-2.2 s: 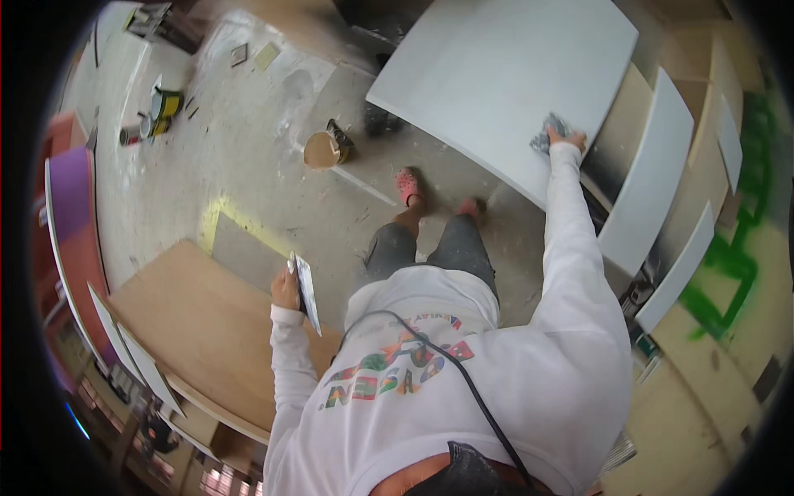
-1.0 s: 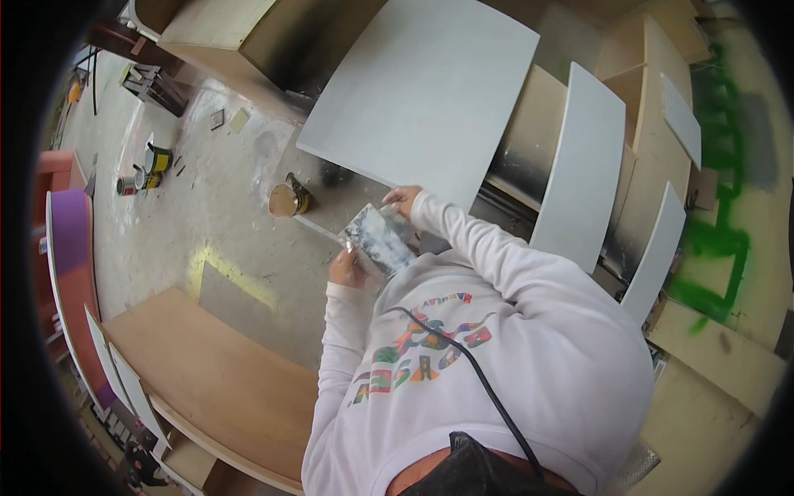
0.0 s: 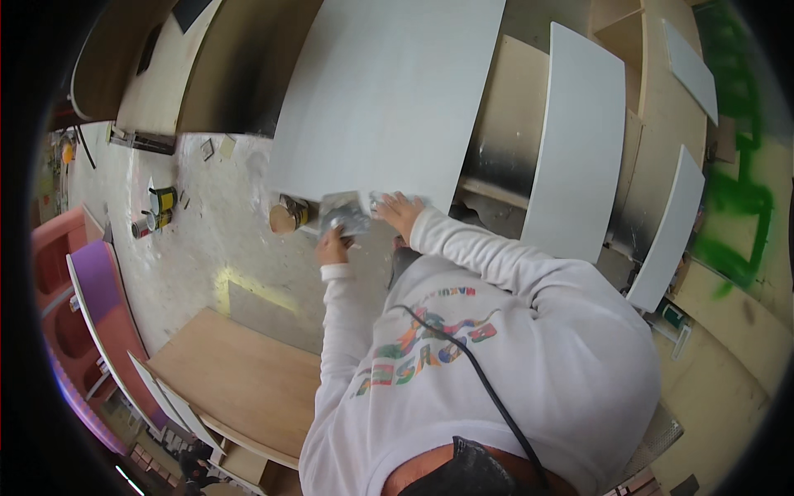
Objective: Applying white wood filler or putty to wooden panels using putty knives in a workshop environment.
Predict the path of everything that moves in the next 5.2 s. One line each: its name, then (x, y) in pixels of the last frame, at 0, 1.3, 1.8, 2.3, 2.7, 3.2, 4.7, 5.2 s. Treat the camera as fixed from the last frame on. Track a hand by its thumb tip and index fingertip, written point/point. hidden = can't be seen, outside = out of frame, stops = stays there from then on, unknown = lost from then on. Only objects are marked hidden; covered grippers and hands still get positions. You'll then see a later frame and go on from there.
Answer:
wide metal putty scraper: (387, 205) outside outside (347, 39) (392, 32) (323, 216) (323, 207) (413, 223)
smaller dark metal putty scraper: (344, 213) (349, 142) (352, 140) (354, 132) (351, 119) (382, 301) (437, 355) (401, 341)
left hand: (334, 226)/(340, 224) (360, 152)/(343, 140) (365, 146)/(347, 137) (368, 140)/(348, 132) (358, 133)/(335, 133) (383, 311)/(378, 307) (440, 359)/(435, 358) (401, 348)/(394, 346)
right hand: (396, 229)/(379, 208) outside outside (338, 44)/(348, 18) (383, 41)/(390, 5) (339, 214)/(316, 187) (337, 206)/(310, 192) (417, 241)/(400, 236)

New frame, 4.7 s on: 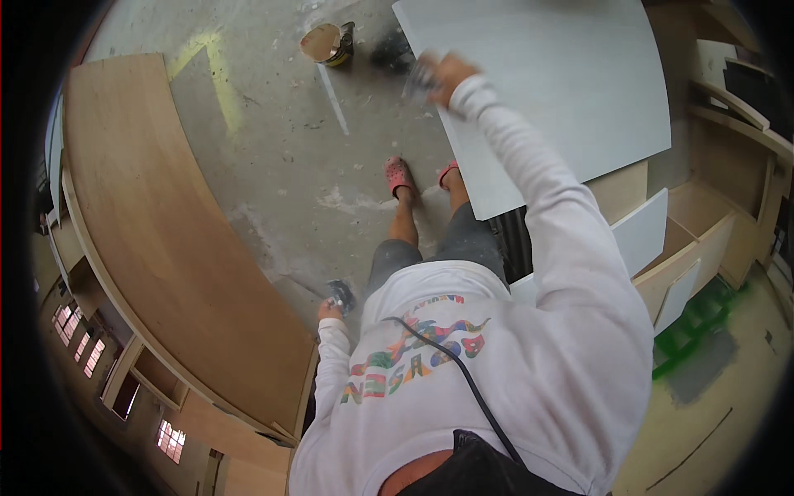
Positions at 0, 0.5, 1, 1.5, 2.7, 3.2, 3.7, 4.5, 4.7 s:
wide metal putty scraper: (422, 82) (479, 190) (599, 137) (618, 192) (575, 203) (537, 200) (532, 208) (396, 227) (386, 216)
smaller dark metal putty scraper: (340, 296) (321, 256) (340, 188) (370, 209) (348, 222) (375, 222) (357, 218) (339, 193) (344, 195)
left hand: (340, 303)/(335, 297) (316, 263)/(310, 255) (326, 191)/(320, 187) (354, 214)/(346, 206) (335, 225)/(328, 219) (361, 224)/(356, 215) (342, 223)/(338, 212) (359, 209)/(353, 198) (356, 216)/(354, 206)
right hand: (434, 97)/(429, 58) (466, 206)/(459, 186) (591, 134)/(594, 121) (620, 199)/(624, 194) (582, 204)/(582, 196) (544, 205)/(550, 195) (536, 214)/(541, 200) (374, 195)/(377, 177) (366, 182)/(370, 167)

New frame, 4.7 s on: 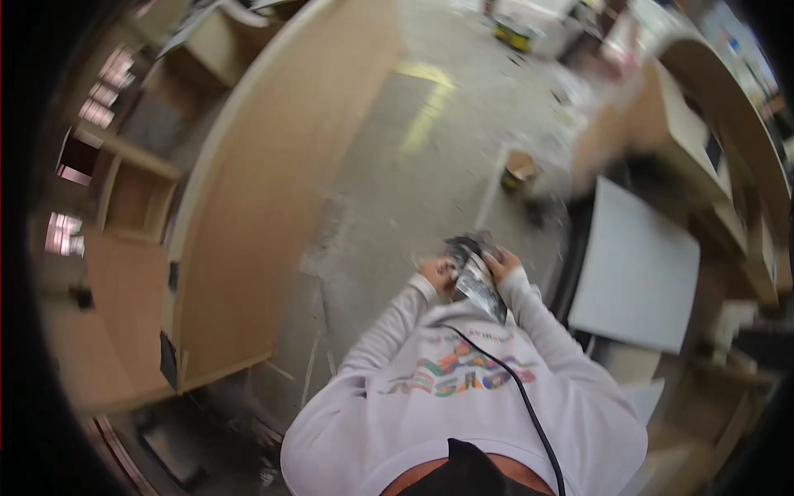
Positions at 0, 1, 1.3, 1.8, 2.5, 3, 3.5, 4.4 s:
wide metal putty scraper: (479, 285) (345, 112) (353, 112) (380, 129) (456, 177) (477, 177) (481, 174) (488, 166)
smaller dark metal putty scraper: (464, 250) (396, 120) (441, 154) (445, 163) (494, 198) (492, 191) (494, 205) (501, 211)
left hand: (459, 269)/(460, 264) (333, 139)/(330, 124) (338, 97)/(343, 91) (377, 117)/(387, 118) (461, 168)/(458, 174) (482, 167)/(484, 180) (485, 167)/(488, 178) (485, 160)/(491, 165)
right hand: (494, 252)/(496, 249) (389, 130)/(412, 125) (436, 160)/(456, 159) (474, 158)/(465, 166) (509, 187)/(521, 193) (510, 181)/(516, 183) (509, 190)/(512, 191) (508, 203)/(515, 209)

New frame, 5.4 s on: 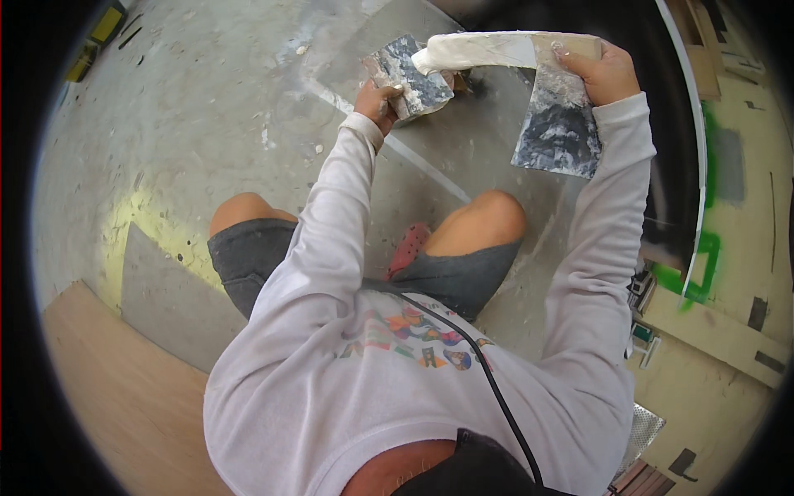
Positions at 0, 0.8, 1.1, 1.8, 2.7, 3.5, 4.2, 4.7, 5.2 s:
wide metal putty scraper: (411, 78) (412, 78) (440, 76) (688, 7) hidden (741, 66) (649, 25) (655, 41) (656, 40)
smaller dark metal putty scraper: (558, 124) (497, 102) (500, 75) (678, 91) hidden (751, 70) (673, 58) (664, 63) (663, 66)
putty-coated wooden stirring stick: (506, 50) (462, 73) hidden hidden hidden hidden hidden hidden hidden
left hand: (400, 87)/(399, 71) (391, 90)/(392, 72) (403, 81)/(410, 64) (697, 6)/outside unknown
right hand: (556, 52)/(558, 41) (494, 65)/(513, 62) (505, 88)/(505, 82) (683, 127)/(684, 103) (784, 148)/(779, 140) (757, 87)/(750, 80) (678, 58)/(677, 59) (668, 51)/(668, 55) (671, 64)/(669, 69)

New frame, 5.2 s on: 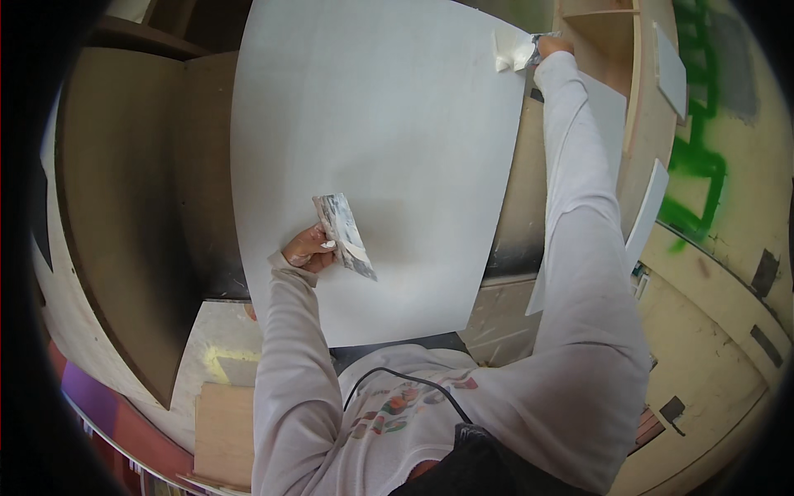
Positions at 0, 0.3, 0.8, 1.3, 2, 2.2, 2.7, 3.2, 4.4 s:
wide metal putty scraper: (345, 236) (349, 238) (356, 237) (370, 229) (374, 225) (375, 227) (371, 227) (376, 225) (348, 236)
smaller dark metal putty scraper: (520, 50) (516, 35) (509, 26) outside (298, 0) (287, 0) outside (305, 2) (500, 68)
left hand: (333, 244)/(341, 225) (336, 244)/(346, 225) (340, 246)/(352, 225) (348, 241)/(363, 217) (352, 243)/(367, 222) (353, 243)/(368, 222) (352, 245)/(365, 224) (352, 243)/(365, 222) (336, 244)/(346, 223)
right hand: (537, 39)/(540, 42) (524, 23)/(530, 23) (507, 16)/(514, 17) outside outside outside outside outside (525, 79)/(507, 60)

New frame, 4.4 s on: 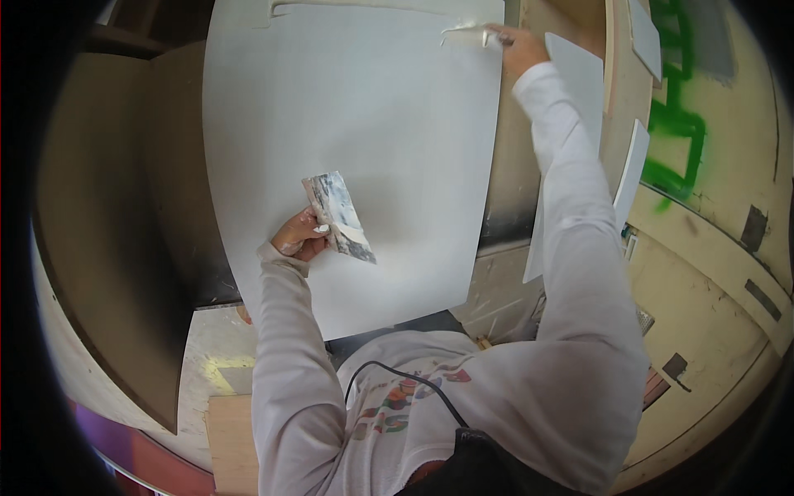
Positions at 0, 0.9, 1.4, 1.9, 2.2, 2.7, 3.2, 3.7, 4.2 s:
wide metal putty scraper: (339, 217) (341, 219) (353, 215) (361, 204) (364, 204) (350, 205) (339, 212) (346, 214) (354, 210)
smaller dark metal putty scraper: (481, 36) (505, 48) (419, 6) (275, 24) (241, 65) (488, 57) (500, 85) (510, 55) (421, 20)
left hand: (327, 227)/(335, 204) (328, 228)/(338, 203) (332, 226)/(346, 201) (341, 221)/(354, 196) (341, 220)/(355, 197) (335, 220)/(347, 195) (329, 222)/(337, 199) (328, 226)/(340, 201) (335, 222)/(351, 194)
right hand: (508, 45)/(489, 27) (516, 30)/(513, 36) outside (248, 5)/(259, 1) (264, 61)/(267, 50) (488, 70)/(487, 49) (518, 67)/(517, 68) (506, 39)/(507, 40) (425, 8)/(427, 4)

